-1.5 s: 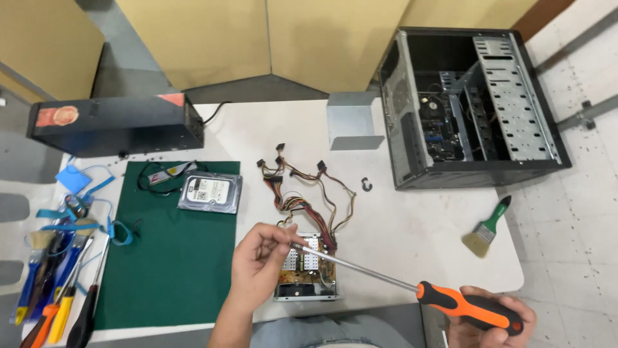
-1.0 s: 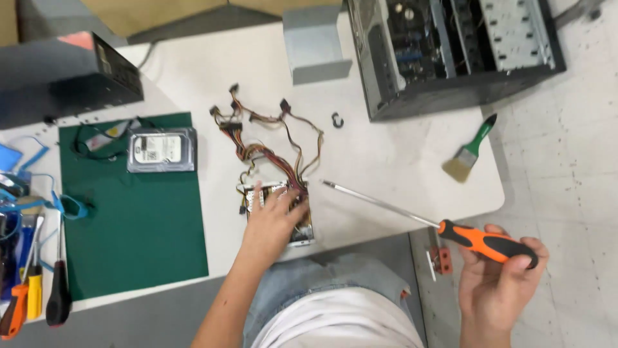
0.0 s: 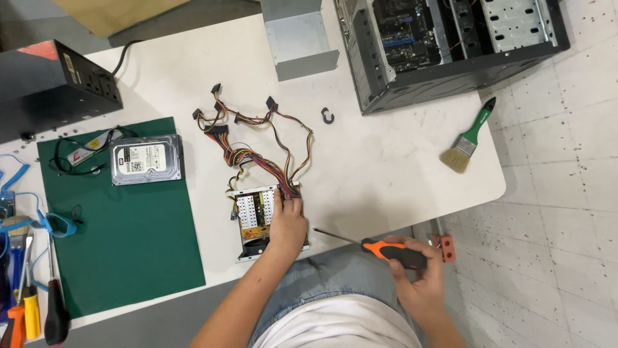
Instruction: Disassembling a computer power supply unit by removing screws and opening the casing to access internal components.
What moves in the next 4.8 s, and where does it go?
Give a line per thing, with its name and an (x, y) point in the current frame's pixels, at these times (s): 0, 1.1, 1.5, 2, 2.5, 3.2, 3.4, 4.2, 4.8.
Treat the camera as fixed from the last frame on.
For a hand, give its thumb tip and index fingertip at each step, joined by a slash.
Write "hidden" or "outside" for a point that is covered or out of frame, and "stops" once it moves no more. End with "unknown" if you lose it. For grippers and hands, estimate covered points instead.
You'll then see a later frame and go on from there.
orange and black long screwdriver: (373, 247) (370, 246) (355, 249) (348, 246) (340, 243) (331, 244) (332, 244) (317, 242) (317, 235)
left hand: (300, 221)/(300, 212) (291, 267)/(303, 237) (290, 255)/(299, 229) (289, 254)/(294, 232) (289, 253)/(295, 233) (289, 253)/(293, 237) (289, 253)/(293, 234) (289, 252)/(291, 236) (291, 252)/(295, 233)
right hand: (393, 263)/(407, 247) (391, 265)/(404, 248) (370, 266)/(382, 250) (361, 262)/(372, 245) (352, 261)/(359, 242) (334, 264)/(342, 244) (336, 264)/(343, 245) (342, 268)/(315, 258) (326, 261)/(319, 247)

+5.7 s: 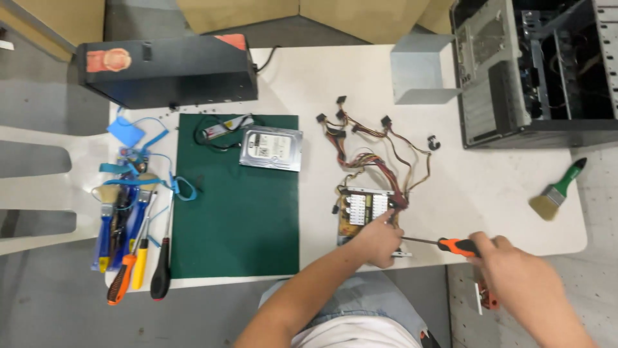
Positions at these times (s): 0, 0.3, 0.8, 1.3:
orange and black long screwdriver: (448, 245) (442, 244) (435, 235) (436, 245)
right hand: (472, 265)/(478, 250) (461, 265)/(460, 242) (454, 264)/(445, 237) (446, 266)/(445, 240)

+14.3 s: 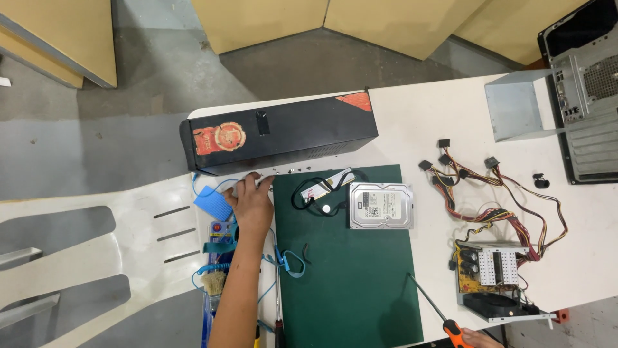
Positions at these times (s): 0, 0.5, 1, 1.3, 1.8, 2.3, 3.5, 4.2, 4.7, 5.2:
orange and black long screwdriver: hidden hidden hidden (466, 323) (586, 315) outside outside outside outside outside
small metal screw: hidden hidden hidden hidden (448, 294) (565, 309) (614, 272) hidden hidden hidden
left hand: (259, 190)/(269, 180) (257, 194)/(267, 191) (267, 188)/(267, 189) (287, 214)/(286, 213) (433, 287)/(437, 289) (564, 313)/(552, 310) (512, 265)/(527, 256) (511, 263)/(528, 257) (505, 264)/(525, 257) (519, 266)/(529, 258)

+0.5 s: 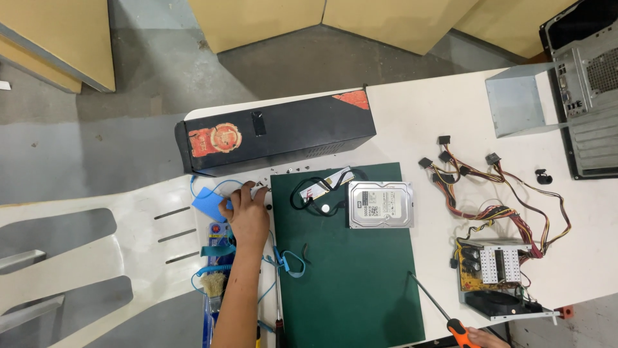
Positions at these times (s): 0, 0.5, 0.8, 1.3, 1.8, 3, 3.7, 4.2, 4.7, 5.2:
orange and black long screwdriver: hidden hidden (465, 323) (587, 315) outside outside outside outside outside (616, 270)
small metal screw: hidden hidden hidden (446, 294) (565, 308) (616, 271) hidden hidden hidden hidden
left hand: (254, 195)/(264, 192) (263, 189)/(263, 190) (284, 215)/(283, 214) (431, 287)/(435, 289) (565, 313)/(552, 309) (513, 263)/(528, 254) (511, 261)/(529, 254) (506, 262)/(526, 254) (519, 264)/(530, 255) (585, 270)/(594, 252)

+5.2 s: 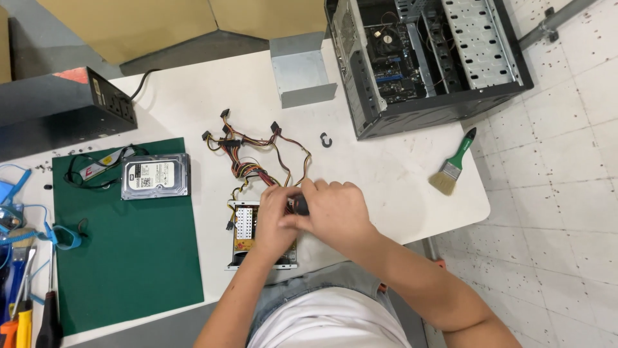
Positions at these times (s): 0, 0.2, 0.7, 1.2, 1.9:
left hand: (301, 211)/(300, 192) (302, 226)/(299, 182) (314, 231)/(306, 192) (304, 214)/(303, 191) (310, 225)/(306, 193)

